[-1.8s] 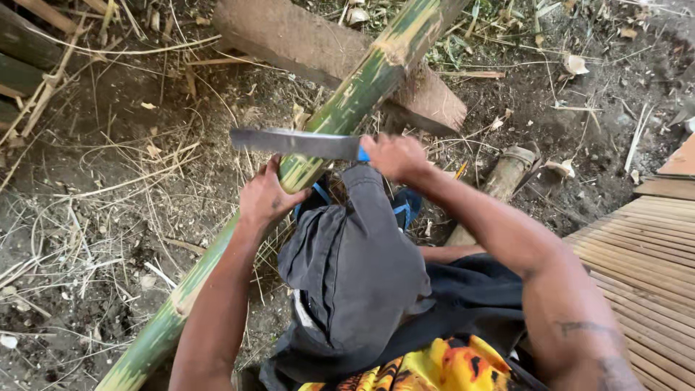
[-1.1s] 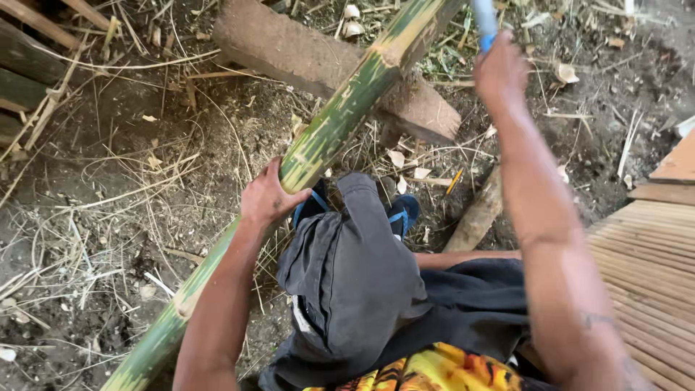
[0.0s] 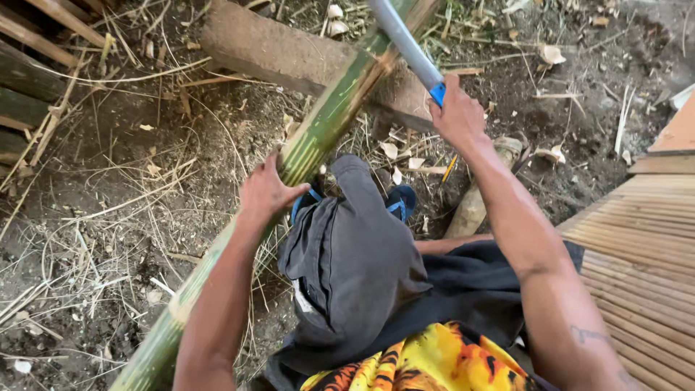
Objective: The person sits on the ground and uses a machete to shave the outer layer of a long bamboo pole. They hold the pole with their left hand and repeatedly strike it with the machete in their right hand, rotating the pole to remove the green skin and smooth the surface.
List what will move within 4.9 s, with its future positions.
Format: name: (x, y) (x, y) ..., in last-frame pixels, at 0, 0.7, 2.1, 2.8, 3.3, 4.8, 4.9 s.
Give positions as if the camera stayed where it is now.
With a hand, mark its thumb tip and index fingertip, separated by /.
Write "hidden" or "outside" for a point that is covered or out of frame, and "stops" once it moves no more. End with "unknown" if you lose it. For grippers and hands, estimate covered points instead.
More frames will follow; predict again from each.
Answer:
long green bamboo pole: (300, 161) (302, 167) (289, 171) (289, 168) (293, 169) (300, 175) (299, 179)
machete with blue handle: (408, 48) (366, 62) (303, 149) (379, 42) (438, 29) (333, 103) (312, 155)
left hand: (308, 193)/(275, 157) (307, 194)/(272, 168) (297, 193)/(269, 159) (292, 193)/(273, 170) (295, 195)/(280, 168) (309, 205)/(275, 173) (309, 204)/(274, 172)
right hand: (430, 104)/(449, 86) (404, 108)/(413, 98) (372, 140)/(376, 134) (405, 83)/(408, 85) (441, 71)/(453, 47) (377, 128)/(395, 123) (374, 139)/(391, 129)

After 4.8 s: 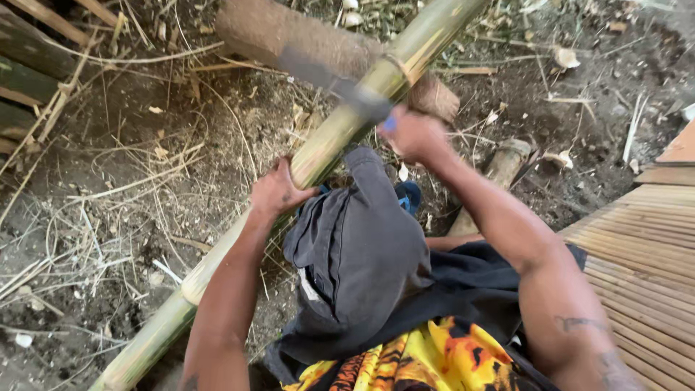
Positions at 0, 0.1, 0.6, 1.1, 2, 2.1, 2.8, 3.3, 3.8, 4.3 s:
long green bamboo pole: (311, 163) (309, 168) (313, 166) (305, 164) (294, 159) (296, 160) (293, 157) stops
machete with blue handle: (347, 92) (324, 144) (337, 119) (421, 43) (378, 45) (363, 57) (317, 120) (351, 69) (377, 50) (366, 76)
left hand: (318, 193)/(285, 160) (318, 192)/(284, 159) (322, 194)/(287, 160) (313, 192)/(282, 155) (303, 186)/(271, 155) (304, 186)/(272, 154) (302, 185)/(274, 151) (299, 187)/(272, 154) (295, 187)/(273, 161) (294, 181)/(272, 152)
right hand: (390, 119)/(409, 115) (387, 130)/(404, 121) (383, 138)/(402, 133) (438, 87)/(461, 85) (398, 96)/(420, 94) (386, 104)/(408, 103) (389, 118)/(406, 113) (387, 122)/(402, 117) (395, 97)/(411, 99) (409, 103)/(428, 103)

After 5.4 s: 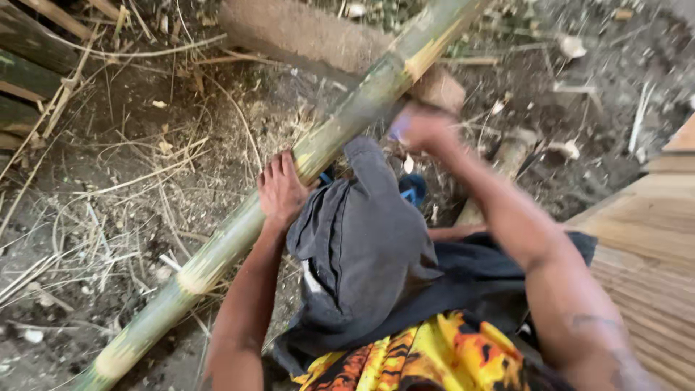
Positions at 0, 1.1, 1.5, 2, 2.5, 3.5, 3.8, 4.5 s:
long green bamboo pole: (311, 156) (302, 155) (299, 150) (299, 151) (306, 153) (314, 143) (272, 155) (294, 147)
machete with blue handle: (356, 112) (395, 39) (320, 116) (330, 124) (326, 116) (459, 27) (429, 24) (389, 51)
left hand: (318, 185)/(283, 149) (310, 181)/(279, 144) (305, 178)/(275, 142) (304, 178)/(275, 144) (314, 180)/(278, 147) (323, 178)/(296, 130) (329, 141)/(314, 83) (295, 194)/(268, 135)
right hand: (417, 106)/(426, 99) (413, 96)/(427, 98) (381, 126)/(396, 122) (385, 130)/(401, 124) (394, 107)/(410, 109) (462, 72)/(480, 78) (435, 80)/(456, 78) (409, 111)/(427, 96)

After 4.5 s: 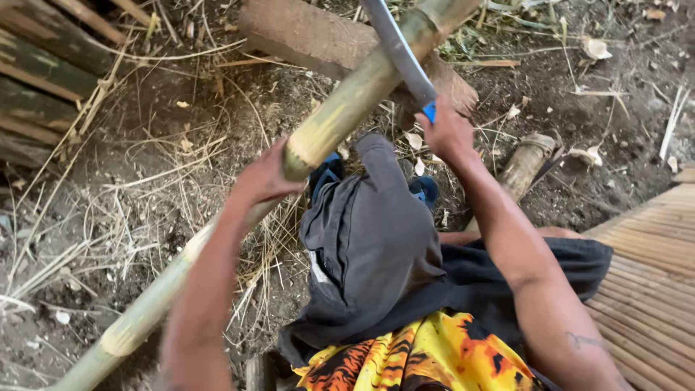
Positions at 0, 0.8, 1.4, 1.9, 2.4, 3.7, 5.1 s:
long green bamboo pole: (306, 149) (319, 149) (323, 149) (321, 144) (315, 143) (320, 139) (321, 136)
machete with blue handle: (402, 56) (360, 87) (466, 29) (497, 18) (408, 43) (601, 21) (466, 28)
left hand: (305, 195)/(282, 137) (328, 176)/(294, 144) (330, 176)/(297, 137) (328, 174)/(295, 137) (322, 169)/(293, 138) (321, 164)/(299, 134) (328, 163)/(294, 128)
right hand: (420, 115)/(439, 101) (394, 115)/(410, 113) (452, 60)/(472, 66) (484, 43)/(497, 52) (428, 85)/(444, 87) (578, 29)/(578, 45) (450, 57)/(464, 65)

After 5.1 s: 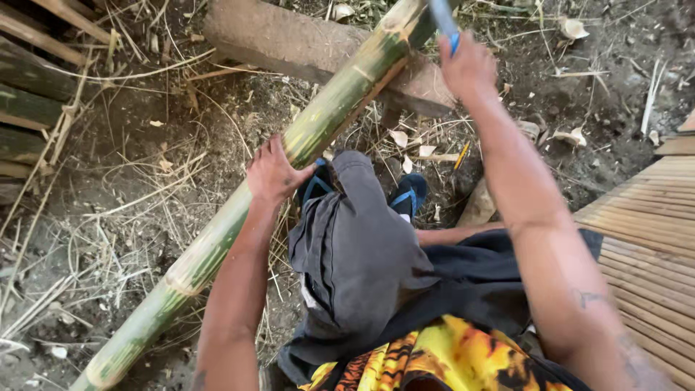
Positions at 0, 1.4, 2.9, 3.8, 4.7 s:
machete with blue handle: (443, 17) (431, 16) (328, 117) (467, 20) (422, 40)
left hand: (313, 169)/(274, 136) (308, 168)/(285, 142) (314, 165)/(275, 139) (318, 178)/(294, 148) (322, 177)/(287, 139)
right hand: (429, 49)/(445, 56) (436, 53)/(458, 54) (386, 105)/(402, 96) (470, 57)/(489, 63) (433, 91)/(459, 89)

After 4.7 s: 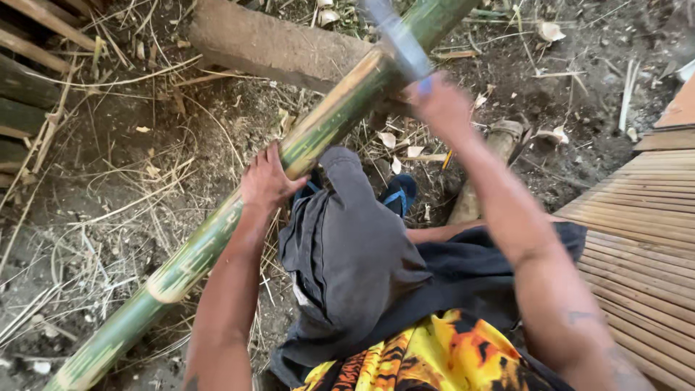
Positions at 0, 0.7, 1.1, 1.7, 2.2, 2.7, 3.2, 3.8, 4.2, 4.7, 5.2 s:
machete with blue handle: (400, 41) (349, 95) (358, 52) (417, 35) (389, 47) (422, 29) (425, 21) (385, 32) (468, 15) (409, 32) (391, 35)
right hand: (413, 91)/(438, 89) (400, 107)/(415, 100) (391, 102)/(412, 100) (431, 92)/(447, 74) (402, 95)/(421, 97) (434, 67)/(446, 73) (427, 58)/(446, 68) (399, 79)/(419, 84) (455, 43)/(467, 59) (409, 77)/(431, 82) (397, 79)/(420, 83)

